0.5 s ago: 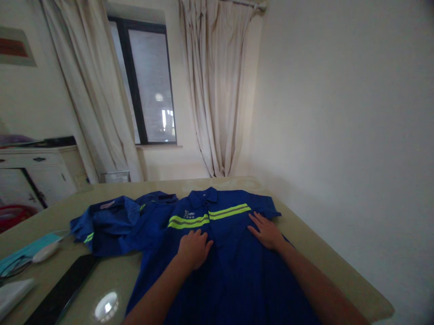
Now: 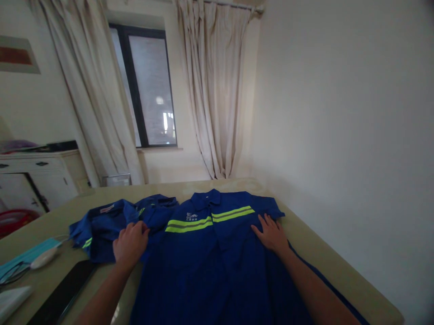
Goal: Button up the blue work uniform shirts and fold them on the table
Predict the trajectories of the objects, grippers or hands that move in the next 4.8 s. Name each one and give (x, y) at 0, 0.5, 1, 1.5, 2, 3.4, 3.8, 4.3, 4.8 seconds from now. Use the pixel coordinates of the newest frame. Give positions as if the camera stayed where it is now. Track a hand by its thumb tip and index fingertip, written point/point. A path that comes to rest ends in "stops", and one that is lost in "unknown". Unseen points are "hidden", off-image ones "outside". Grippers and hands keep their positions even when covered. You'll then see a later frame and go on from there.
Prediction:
blue work shirt with wide reflective stripes: (220, 255) (218, 251) (218, 248) (210, 246) (208, 250) (222, 257) (223, 255) (221, 249) (209, 242)
left hand: (145, 229)/(145, 232) (154, 221)/(156, 211) (201, 226)/(195, 216) (201, 227)/(196, 216) (202, 222)/(197, 213) (163, 225)/(155, 219) (192, 221)/(182, 218) (194, 226)/(195, 224) (126, 216)/(123, 213)
right hand: (252, 226)/(259, 215) (256, 224)/(265, 216) (254, 220)/(260, 219) (203, 211)/(208, 204) (207, 209)/(208, 198) outside/(245, 293) outside/(244, 292) unknown

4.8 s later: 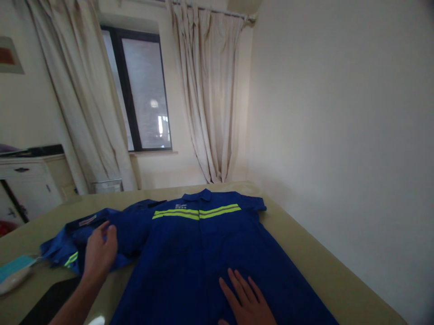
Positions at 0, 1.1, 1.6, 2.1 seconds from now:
blue work shirt with wide reflective stripes: (205, 251) (220, 271) (217, 265) (249, 261)
right hand: (223, 316)/(220, 279) outside outside (267, 293)/(262, 287)

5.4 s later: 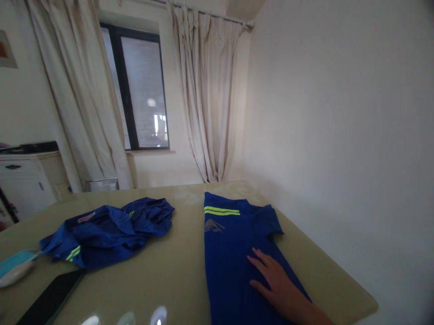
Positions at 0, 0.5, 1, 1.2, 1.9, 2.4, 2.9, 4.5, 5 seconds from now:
blue work shirt with wide reflective stripes: (241, 257) (242, 252) (245, 243) (239, 242) (244, 207) (252, 203) stops
blue work shirt with thin reflective stripes: (112, 232) (112, 232) (112, 232) (112, 232) (108, 233) (185, 234) (183, 244) (192, 260) (200, 235)

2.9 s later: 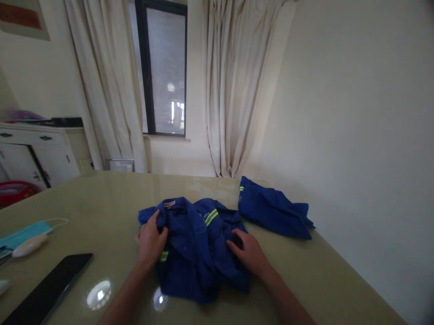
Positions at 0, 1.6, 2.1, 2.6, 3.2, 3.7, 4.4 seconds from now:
blue work shirt with thin reflective stripes: (197, 246) (225, 306) (230, 258) (212, 260) (233, 300) (212, 279) (212, 246)
left hand: (163, 224)/(158, 211) outside/(240, 322) (198, 180)/(205, 162) unknown
right hand: (228, 241)/(229, 235) (235, 271)/(229, 242) (237, 168)/(238, 157) outside/(250, 282) (315, 291)/(300, 281) (220, 323)/(219, 273) (219, 241)/(212, 242)

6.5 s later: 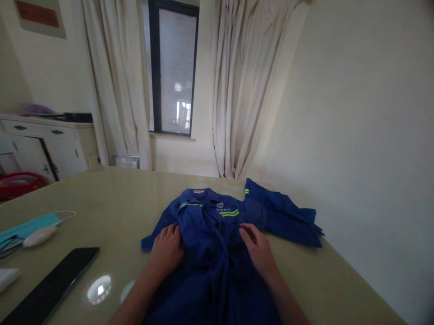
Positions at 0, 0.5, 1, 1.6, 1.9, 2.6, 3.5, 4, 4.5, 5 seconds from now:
blue work shirt with thin reflective stripes: (212, 248) (206, 244) (207, 238) (210, 228) (208, 229) (208, 231) (210, 226) (209, 232) (206, 225) (204, 225)
left hand: (179, 236)/(182, 226) (161, 219)/(162, 213) (187, 226)/(183, 213) (199, 232)/(194, 220) (203, 229)/(198, 218) (193, 299)/(203, 247) (184, 223)/(186, 224) (205, 271)/(205, 250) (205, 263)/(205, 235) (208, 251)/(216, 246)
right hand: (241, 229)/(237, 227) (238, 239)/(237, 236) (231, 237)/(231, 229) (227, 239)/(226, 225) (213, 260)/(217, 240) (224, 250)/(226, 239) (248, 231)/(244, 223) (230, 241)/(227, 238) (227, 243)/(232, 240) (233, 253)/(231, 235)

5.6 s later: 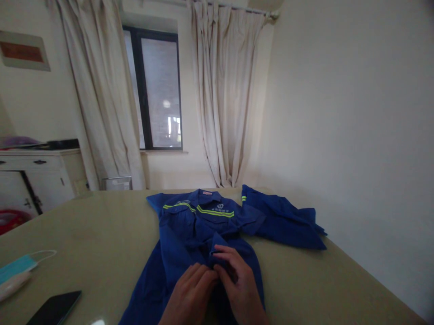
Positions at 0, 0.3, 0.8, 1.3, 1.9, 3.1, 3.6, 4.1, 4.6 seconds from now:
left hand: (213, 282)/(221, 285) (213, 282)/(219, 283) (214, 280)/(218, 286) (206, 278)/(214, 267) (193, 285)/(214, 271) (202, 284)/(212, 274) (203, 280)/(207, 272) (212, 284)/(212, 270) (209, 268)/(208, 265)
right hand: (216, 265)/(211, 258) (217, 263)/(211, 261) (216, 266)/(214, 267) (215, 264)/(216, 267) (216, 266)/(212, 270) (222, 278)/(212, 275) (216, 278)/(206, 275) (216, 273)/(213, 276) (215, 276)/(212, 277)

